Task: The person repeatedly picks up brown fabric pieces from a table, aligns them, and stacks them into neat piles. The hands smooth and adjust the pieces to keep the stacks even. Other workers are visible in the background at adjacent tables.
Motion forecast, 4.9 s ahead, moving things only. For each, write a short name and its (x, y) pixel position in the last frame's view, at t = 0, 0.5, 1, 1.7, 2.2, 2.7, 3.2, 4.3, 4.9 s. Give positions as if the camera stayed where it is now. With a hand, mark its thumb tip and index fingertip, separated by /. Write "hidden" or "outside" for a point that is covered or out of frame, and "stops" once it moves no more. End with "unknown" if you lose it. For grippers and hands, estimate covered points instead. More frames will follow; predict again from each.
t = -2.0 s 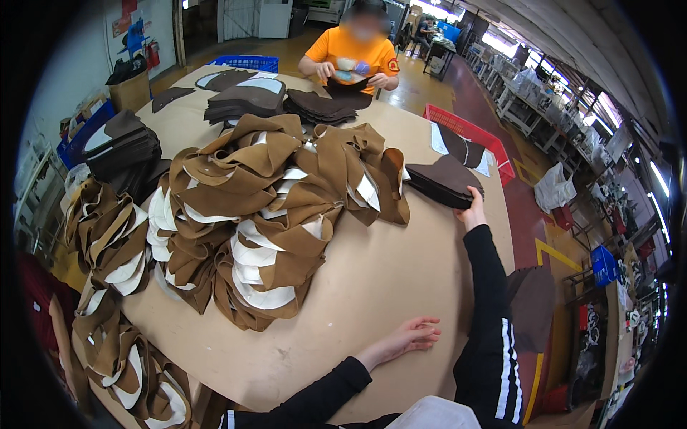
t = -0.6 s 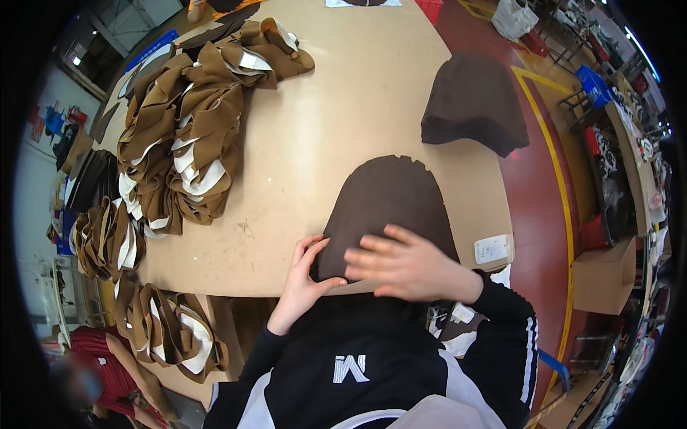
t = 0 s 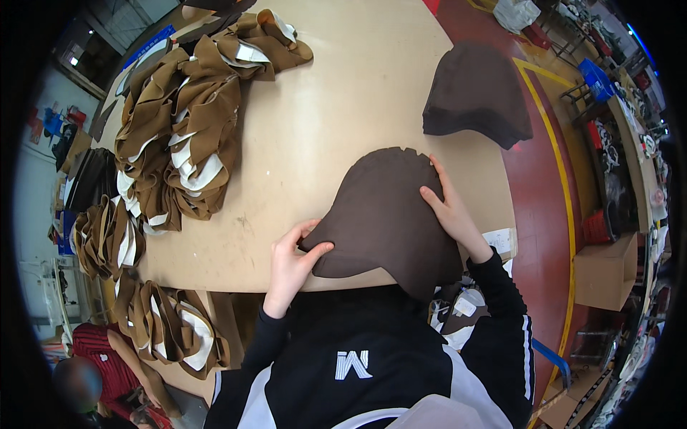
stack of dark brown fabric pieces: (384, 220) (370, 250) (386, 215) (386, 215) (389, 223) (386, 216) (383, 224) (392, 218) (392, 218)
dark brown fabric piece: (384, 214) (372, 217) (304, 132) hidden hidden hidden hidden hidden hidden
dark brown fabric piece: hidden hidden (388, 214) (310, 135) (305, 132) hidden hidden hidden hidden
dark brown fabric piece: hidden hidden hidden (384, 216) (389, 221) (310, 133) (304, 136) hidden hidden
dark brown fabric piece: hidden hidden hidden hidden hidden hidden hidden (332, 145) (300, 121)
pile of dark brown fabric pieces: hidden hidden hidden hidden (306, 135) (306, 135) (306, 135) (306, 135) (300, 121)
left hand: (326, 242)/(316, 227) (281, 197)/(280, 191) (314, 227)/(306, 207) (251, 158)/(249, 147) (338, 238)/(325, 217) (261, 160)/(252, 152) (320, 219)/(315, 203) (267, 155)/(262, 144) (323, 165)/(332, 134)
right hand: (420, 186)/(430, 153) (437, 208)/(436, 188) (373, 276)/(359, 248) (388, 273)/(369, 247) (434, 166)/(427, 138) (382, 271)/(359, 252) (419, 185)/(409, 153) (384, 288)/(359, 268) (415, 161)/(409, 134)

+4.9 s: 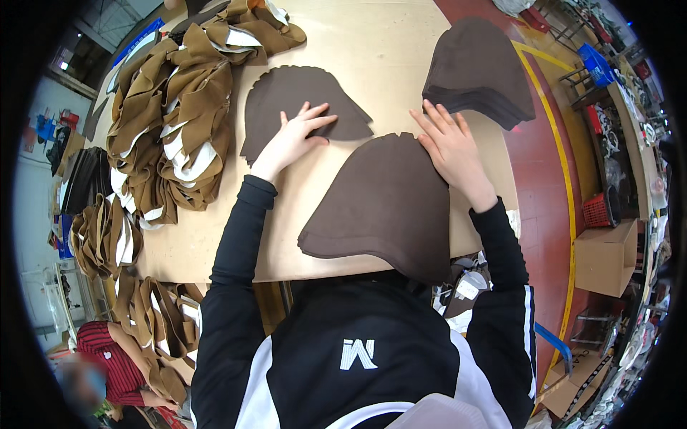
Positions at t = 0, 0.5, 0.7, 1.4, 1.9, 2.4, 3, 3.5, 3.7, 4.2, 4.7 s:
stack of dark brown fabric pieces: (386, 204) (390, 200) (390, 198) (384, 205) (411, 192) (416, 206) (405, 201) (382, 197) (382, 197) (382, 197) (387, 205)
dark brown fabric piece: (386, 204) (386, 204) (386, 204) (386, 204) (403, 195) (564, 203) hidden hidden hidden hidden hidden
dark brown fabric piece: hidden hidden hidden hidden hidden (383, 204) (383, 204) (383, 204) (374, 211) (299, 100) (295, 102)
left hand: (321, 148)/(330, 117) (345, 227)/(329, 200) (344, 225)/(328, 198) (341, 228)/(329, 194) (332, 254)/(318, 190) (320, 251)/(305, 203) (332, 245)/(320, 219) (335, 246)/(325, 212) (333, 238)/(327, 210) (244, 140)/(234, 124) (330, 222)/(320, 198)
right hand: (416, 143)/(409, 115) (399, 187)/(384, 158) (398, 159)/(397, 116) (376, 216)/(375, 157) (416, 212)/(448, 178) (565, 231)/(576, 230) (538, 236)/(542, 242) (380, 263)/(356, 237) (392, 198)/(374, 173) (394, 256)/(372, 232) (416, 150)/(403, 123)

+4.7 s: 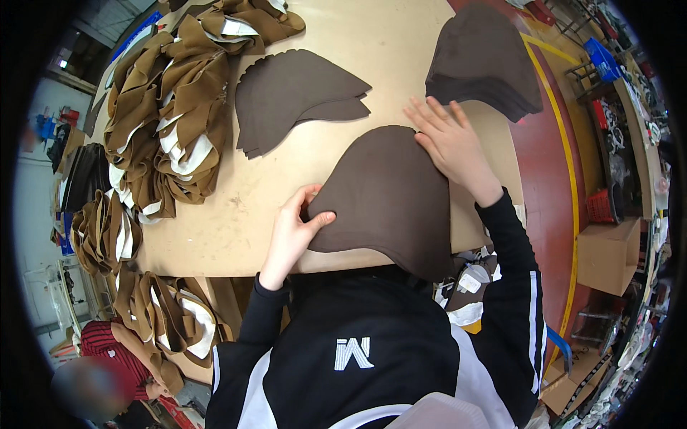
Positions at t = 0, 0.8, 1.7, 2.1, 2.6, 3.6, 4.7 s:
dark brown fabric piece: (386, 198) (294, 104) hidden hidden hidden hidden hidden
dark brown fabric piece: hidden (387, 199) (301, 99) (295, 102) (295, 102) hidden hidden
dark brown fabric piece: hidden hidden (383, 195) (389, 201) (380, 185) (273, 86) hidden
dark brown fabric piece: hidden hidden hidden hidden hidden (339, 127) (294, 92)
left hand: (329, 215)/(319, 190) (341, 220)/(324, 188) (253, 142)/(241, 124) (343, 223)/(324, 193) (312, 162)/(311, 147) (266, 144)/(262, 131) (307, 209)/(306, 199)
right hand: (419, 140)/(404, 111) (413, 132)/(397, 105) (381, 269)/(356, 252) (413, 164)/(396, 140) (437, 178)/(428, 147) (378, 251)/(350, 233) (369, 309)/(342, 281)

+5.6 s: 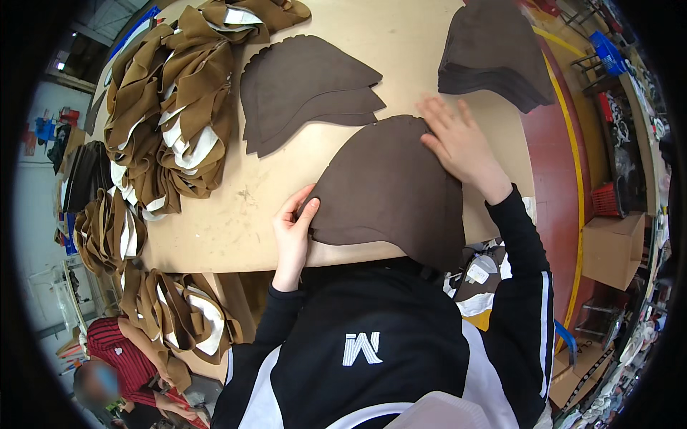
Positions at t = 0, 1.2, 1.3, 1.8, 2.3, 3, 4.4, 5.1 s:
stack of dark brown fabric pieces: (395, 198) (391, 195) (396, 192) (397, 182) (397, 182) (397, 182) (403, 193) (403, 189)
dark brown fabric piece: (384, 188) (307, 90) (307, 90) (307, 90) hidden hidden hidden hidden
dark brown fabric piece: hidden (389, 194) (394, 190) (393, 184) (305, 92) hidden hidden hidden
dark brown fabric piece: hidden hidden hidden hidden (394, 176) (355, 98) hidden hidden
left hand: (315, 200)/(311, 185) (353, 222)/(331, 185) (355, 221)/(334, 185) (328, 177)/(327, 161) (328, 200)/(304, 168) (275, 129)/(267, 118) (358, 201)/(339, 179) (356, 209)/(335, 177)
right hand: (427, 137)/(419, 101) (404, 212)/(388, 172) (417, 172)/(407, 132) (445, 178)/(443, 136) (393, 235)/(373, 205) (387, 273)/(359, 259) (421, 149)/(406, 120) (419, 129)/(405, 107)

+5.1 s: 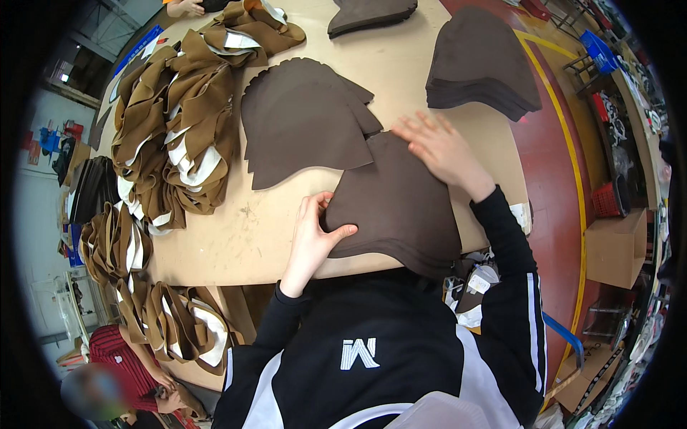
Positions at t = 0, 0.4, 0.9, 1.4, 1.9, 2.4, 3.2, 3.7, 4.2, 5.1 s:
dark brown fabric piece: (395, 202) (387, 199) (397, 193) (309, 117) hidden hidden hidden hidden hidden hidden
pile of dark brown fabric pieces: (303, 118) (303, 118) (303, 118) (307, 113) (301, 113) (309, 105) (309, 85) (326, 93) (332, 86) (327, 90)
left hand: (353, 226)/(333, 196) (332, 198)/(324, 190) (336, 188)/(336, 171) (290, 141)/(256, 130) (276, 136)/(255, 116) (284, 126)/(260, 110) (284, 122)/(267, 112) (306, 124)/(268, 114) (297, 121)/(282, 107) (294, 129)/(277, 110)
right hand: (411, 147)/(397, 126) (444, 177)/(433, 146) (455, 155)/(448, 128) (341, 102)/(351, 77) (335, 108)/(339, 85) (352, 111)/(343, 45) (336, 98)/(345, 54) (355, 92)/(358, 53) (368, 101)/(369, 65) (366, 111)/(366, 81)

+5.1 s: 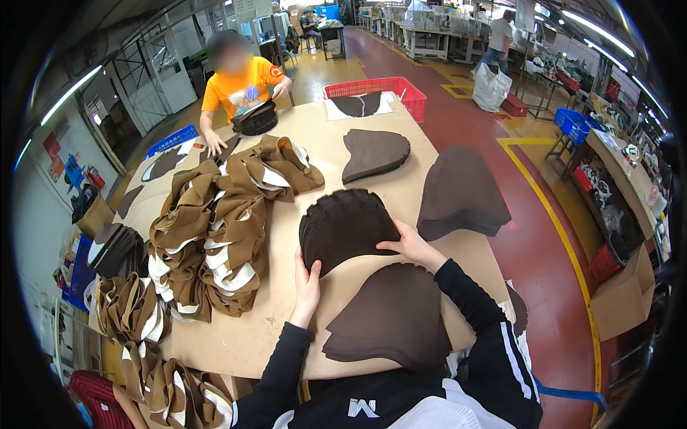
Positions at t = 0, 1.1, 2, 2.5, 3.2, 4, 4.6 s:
pile of dark brown fabric pieces: (346, 227) (464, 188) stops
dark brown fabric piece: hidden (395, 314) (397, 307) (393, 309) (313, 252) hidden hidden
dark brown fabric piece: hidden hidden hidden hidden (395, 312) (310, 251) (307, 251)
left hand: (319, 258)/(305, 240) (306, 298)/(300, 277) (349, 323)/(343, 314) (331, 312)/(328, 306) (353, 334)/(340, 325) (292, 299)/(279, 281) (339, 326)/(339, 311)
right hand: (376, 246)/(376, 220) (490, 189)/(487, 190) (386, 343)/(367, 328) (450, 264)/(445, 245) (426, 263)/(418, 248) (391, 337)/(377, 320) (427, 277)/(419, 253)

